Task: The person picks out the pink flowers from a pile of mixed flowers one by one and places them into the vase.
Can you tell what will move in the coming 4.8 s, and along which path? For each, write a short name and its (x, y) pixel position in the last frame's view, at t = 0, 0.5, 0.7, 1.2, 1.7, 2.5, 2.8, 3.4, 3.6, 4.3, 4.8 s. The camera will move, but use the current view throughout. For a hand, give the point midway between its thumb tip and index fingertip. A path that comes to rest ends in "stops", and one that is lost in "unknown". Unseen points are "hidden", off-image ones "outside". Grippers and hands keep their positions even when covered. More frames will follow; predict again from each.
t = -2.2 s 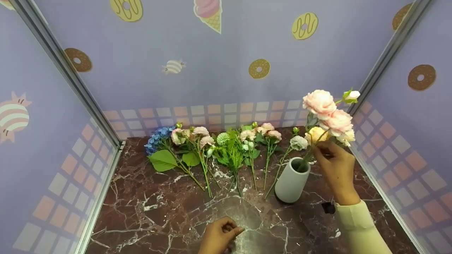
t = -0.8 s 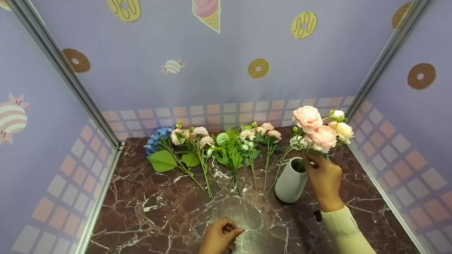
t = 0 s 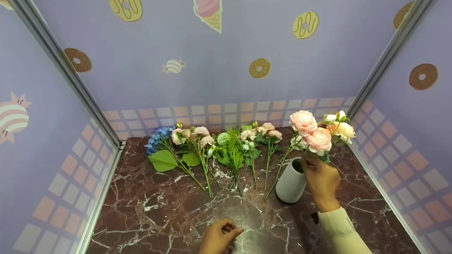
left hand: (238, 227) (238, 227) (238, 227) (238, 226) (231, 216) (208, 183) (208, 182) (206, 186) (204, 186) (208, 186) (207, 183)
right hand: (301, 155) (299, 156) (298, 157) (299, 158) (304, 160) (264, 198) (258, 206) (257, 210) (257, 210) (256, 213) (256, 214)

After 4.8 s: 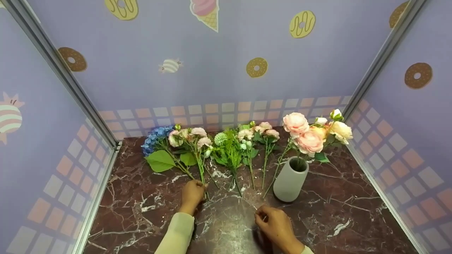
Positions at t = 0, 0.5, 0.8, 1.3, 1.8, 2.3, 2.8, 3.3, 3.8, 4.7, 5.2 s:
pink peony stem: (200, 148) (200, 147) (200, 146) (202, 145) (204, 145) (207, 147) (211, 147) (215, 148) (222, 147) (229, 149) (235, 150)
left hand: (205, 183) (205, 183) (206, 183) (209, 185) (210, 188) (211, 192) (214, 194) (218, 198) (223, 198) (228, 203) (232, 205)
right hand: (253, 214) (254, 214) (253, 214) (254, 214) (254, 214) (254, 215) (255, 213) (255, 212) (253, 212) (253, 207) (250, 192)

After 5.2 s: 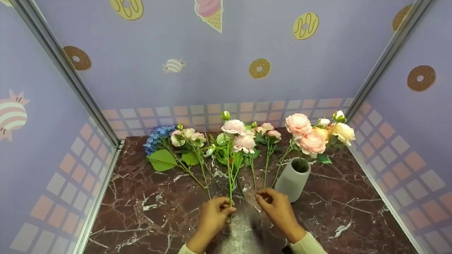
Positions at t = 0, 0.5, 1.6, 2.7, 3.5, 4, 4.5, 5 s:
pink peony stem: (237, 150) (240, 150) (246, 156) (253, 159) (257, 161) (257, 161) (274, 154) (310, 137)
left hand: (233, 205) (236, 208) (241, 215) (243, 215) (244, 217) (244, 217) (244, 213) (243, 210)
right hand: (252, 193) (251, 187) (249, 182) (249, 175) (251, 177) (252, 177) (266, 170) (301, 154)

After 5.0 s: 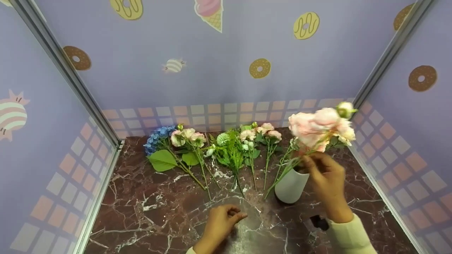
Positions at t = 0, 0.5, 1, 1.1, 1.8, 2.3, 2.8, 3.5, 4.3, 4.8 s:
pink peony stem: (311, 138) (367, 127) (353, 135) (354, 135) (337, 143) (335, 145) (334, 147) (332, 148) stops
left hand: (243, 211) (242, 211) (241, 211) (241, 211) (241, 211) (240, 211) (240, 211) (239, 208) (236, 208) (222, 198)
right hand: (301, 154) (345, 142) (334, 149) (333, 149) (321, 157) (318, 159) (317, 160) (316, 162) (312, 162) (314, 166)

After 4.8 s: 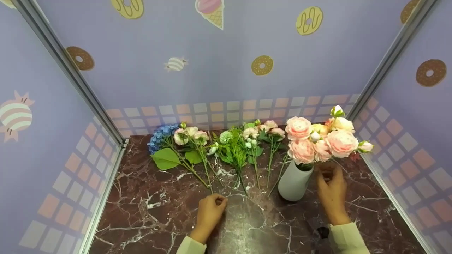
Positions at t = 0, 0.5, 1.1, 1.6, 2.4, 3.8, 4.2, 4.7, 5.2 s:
pink peony stem: (198, 144) (198, 144) (198, 144) (198, 144) (197, 144) (199, 142) (202, 140) (207, 141) (210, 142)
left hand: (224, 197) (211, 184) (207, 189) (206, 188) (208, 188) (210, 193) (213, 195) (216, 197) (217, 200)
right hand: (317, 164) (308, 184) (288, 192) (281, 194) (273, 193) stops

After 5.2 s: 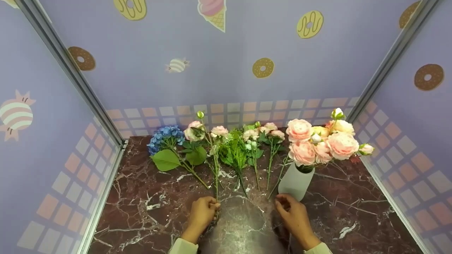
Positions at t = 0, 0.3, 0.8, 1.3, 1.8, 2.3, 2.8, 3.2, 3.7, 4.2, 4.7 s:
pink peony stem: (211, 143) (213, 144) (218, 143) (227, 144) (233, 146) (240, 147) (245, 148) (253, 151) (260, 155) (262, 157) (263, 159)
left hand: (217, 201) (219, 203) (223, 204) (227, 208) (231, 211) (234, 213) (238, 216) (240, 218) (242, 221) stops
right hand: (273, 196) (273, 196) (273, 195) (273, 195) (271, 193) (268, 193) (266, 192) (259, 189) (256, 185) stops

